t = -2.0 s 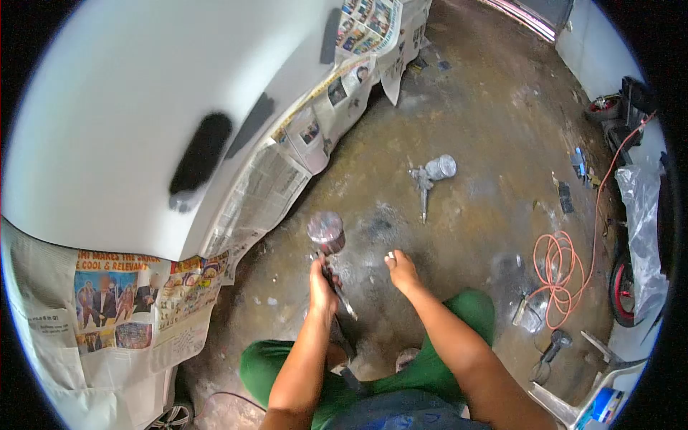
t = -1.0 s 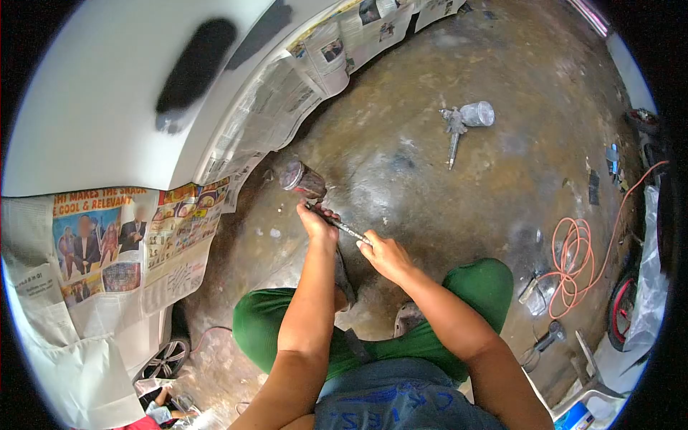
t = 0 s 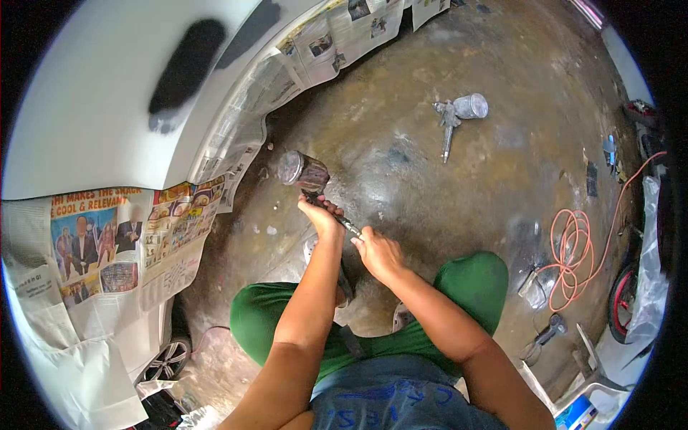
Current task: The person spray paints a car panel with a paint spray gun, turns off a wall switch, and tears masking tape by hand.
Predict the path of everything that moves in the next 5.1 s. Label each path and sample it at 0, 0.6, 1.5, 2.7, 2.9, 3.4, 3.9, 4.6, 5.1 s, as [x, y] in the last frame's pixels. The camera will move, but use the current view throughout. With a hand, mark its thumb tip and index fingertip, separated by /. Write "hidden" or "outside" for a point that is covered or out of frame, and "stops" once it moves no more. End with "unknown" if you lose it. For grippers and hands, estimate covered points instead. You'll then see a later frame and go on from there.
spray gun with red-stained paint cup: [312, 189] [315, 180] [380, 190] [384, 158] [383, 157] [378, 154] [380, 151] [379, 152] [373, 155]
red air hose: [213, 328] [212, 332] [413, 283] [211, 329] [422, 277] [417, 270] [417, 270] [421, 275] [207, 331]
left hand: [298, 196]/[320, 197] [309, 185]/[326, 189] [380, 208]/[372, 205] [385, 259]/[380, 239] [382, 261]/[377, 244] [383, 268]/[377, 253] [382, 267]/[377, 255] [386, 269]/[380, 257] [387, 276]/[385, 263]
right hand: [355, 239]/[366, 239] [362, 223]/[372, 223] [370, 214]/[372, 194] [369, 180]/[377, 176] [368, 179]/[378, 174] [363, 176]/[373, 171] [365, 172]/[377, 169] [367, 174]/[378, 168] [362, 180]/[372, 173]

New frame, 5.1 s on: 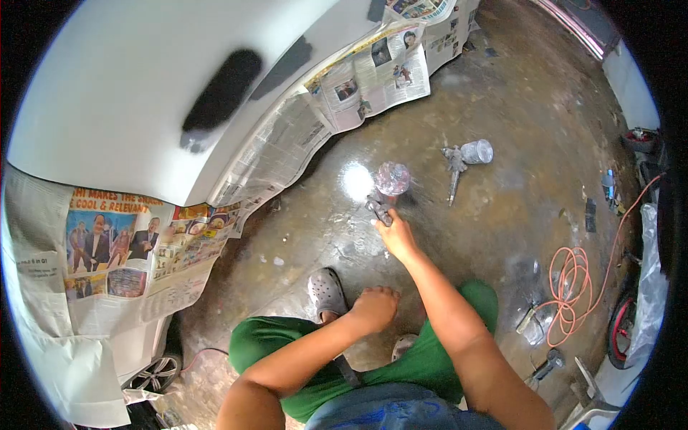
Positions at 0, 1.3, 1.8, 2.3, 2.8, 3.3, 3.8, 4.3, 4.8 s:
spray gun with red-stained paint cup: [385, 197] hidden hidden hidden hidden outside outside outside outside
red air hose: [210, 348] hidden hidden hidden hidden outside outside outside outside

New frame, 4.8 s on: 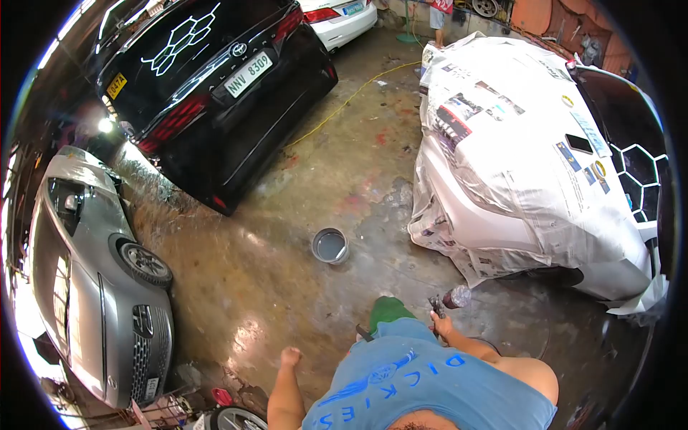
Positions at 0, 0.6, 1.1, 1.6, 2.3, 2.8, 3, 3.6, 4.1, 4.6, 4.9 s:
spray gun with red-stained paint cup: [446, 302] [409, 241] [372, 250] [346, 255] [337, 242] [349, 235] [375, 210] [421, 169] [420, 198] [431, 231] [436, 246]
red air hose: [484, 341] [441, 318] [398, 294] [370, 295] [381, 296] [383, 290] [380, 275] [422, 235] [450, 239] [462, 276] [451, 282]
left hand: [302, 352]/[304, 355] [292, 270]/[295, 270] [254, 256]/[256, 260] [236, 248]/[237, 252] [218, 258]/[219, 262] [225, 248]/[226, 252] [229, 242]/[230, 246] [254, 222]/[253, 228] [325, 204]/[322, 208] [373, 229]/[373, 233] [405, 254]/[404, 258]
right hand: [431, 310]/[432, 314] [392, 245]/[395, 252] [355, 245]/[357, 255] [331, 248]/[334, 258] [322, 237]/[322, 245] [335, 226]/[344, 233] [362, 201]/[367, 207] [409, 161]/[412, 168] [409, 189]/[407, 195] [421, 222]/[419, 226] [426, 239]/[427, 243]

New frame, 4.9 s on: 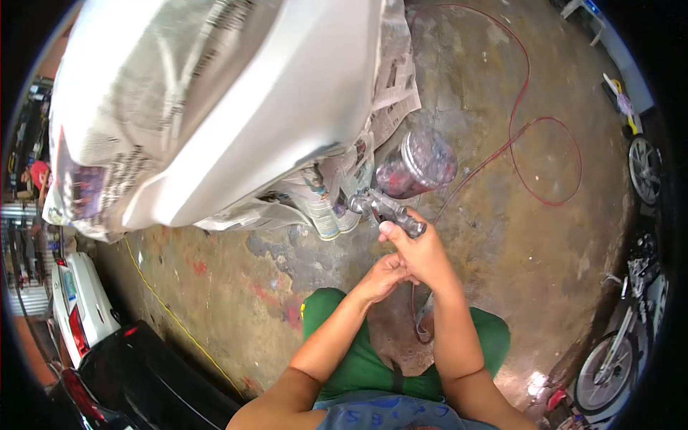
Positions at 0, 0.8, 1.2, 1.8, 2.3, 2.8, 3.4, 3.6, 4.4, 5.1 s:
spray gun with red-stained paint cup: [398, 191] [430, 224] [420, 222] [411, 220] [413, 219] [418, 199] [419, 163] [419, 159] [451, 131] [400, 64]
red air hose: [510, 142] [499, 163] [496, 164] [492, 166] [488, 168] [494, 163] [522, 159] [534, 157] [538, 147] [557, 168]
left hand: [410, 266]/[418, 266] [419, 268]/[421, 269] [413, 268]/[416, 268] [408, 265]/[413, 267] [408, 264]/[413, 264] [416, 250]/[419, 249] [429, 226]/[432, 221] [433, 220]/[434, 215] [452, 192]/[453, 190] [371, 168]/[349, 159]
right hand: [382, 225]/[386, 216] [415, 232]/[418, 235] [406, 233]/[411, 234] [398, 233]/[408, 229] [398, 231]/[411, 226] [403, 212]/[410, 210] [409, 188]/[407, 192] [413, 187]/[409, 185] [443, 155]/[439, 155] [393, 110]/[385, 114]

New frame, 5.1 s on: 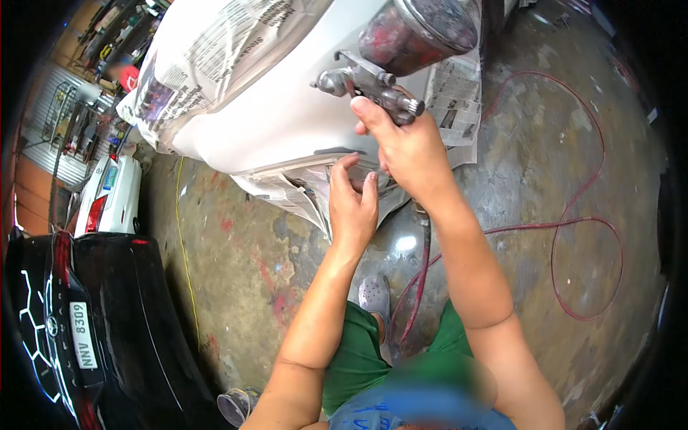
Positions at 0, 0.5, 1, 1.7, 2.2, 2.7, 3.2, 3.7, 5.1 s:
spray gun with red-stained paint cup: [383, 70] [453, 168] [459, 180] [465, 185] [471, 185] [472, 183] [483, 185] [480, 192] [425, 195]
red air hose: [555, 225] [548, 218] [552, 219] [549, 219] [551, 218] [551, 218] [551, 218] [550, 217] [536, 238]
left hand: [372, 177]/[356, 162] [438, 229]/[441, 226] [447, 241]/[450, 239] [453, 244]/[456, 242] [457, 246]/[461, 244] [458, 246]/[462, 245] [462, 245]/[467, 243] [463, 255]/[465, 258] [407, 266]/[416, 264]
right hand: [360, 105]/[368, 114] [436, 189]/[437, 189] [441, 196]/[443, 195] [447, 200]/[449, 197] [454, 200]/[453, 197] [454, 200]/[452, 198] [461, 200]/[463, 198] [461, 210]/[460, 211] [396, 225]/[400, 221]

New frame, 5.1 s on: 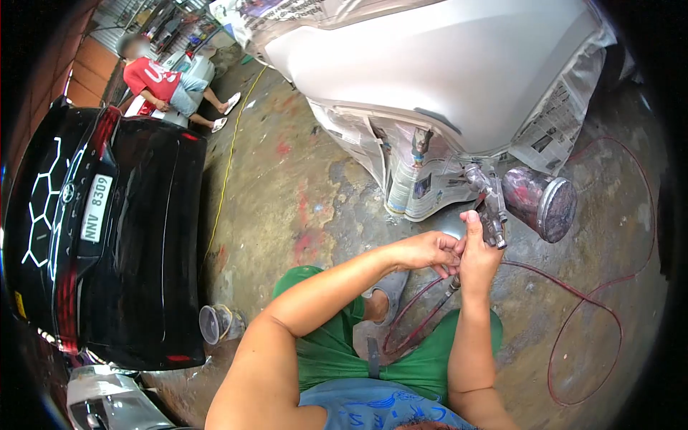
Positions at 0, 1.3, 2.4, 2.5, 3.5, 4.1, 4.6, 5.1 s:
spray gun with red-stained paint cup: [506, 202] [473, 229] [491, 232] [492, 233] [491, 233] [494, 234] [491, 231] [489, 230]
red air hose: [581, 298] [411, 235] [363, 283] [369, 275] [422, 250] [421, 252] [419, 247] [418, 246]
left hand: [457, 262]/[464, 264] [429, 281]/[432, 286] [378, 231]/[392, 206] [405, 231]/[415, 217] [431, 254]/[436, 249] stops
right hand: [468, 217]/[472, 215] [446, 236]/[451, 236] [472, 235]/[473, 232] [473, 236]/[474, 232] [465, 237]/[468, 235] stops

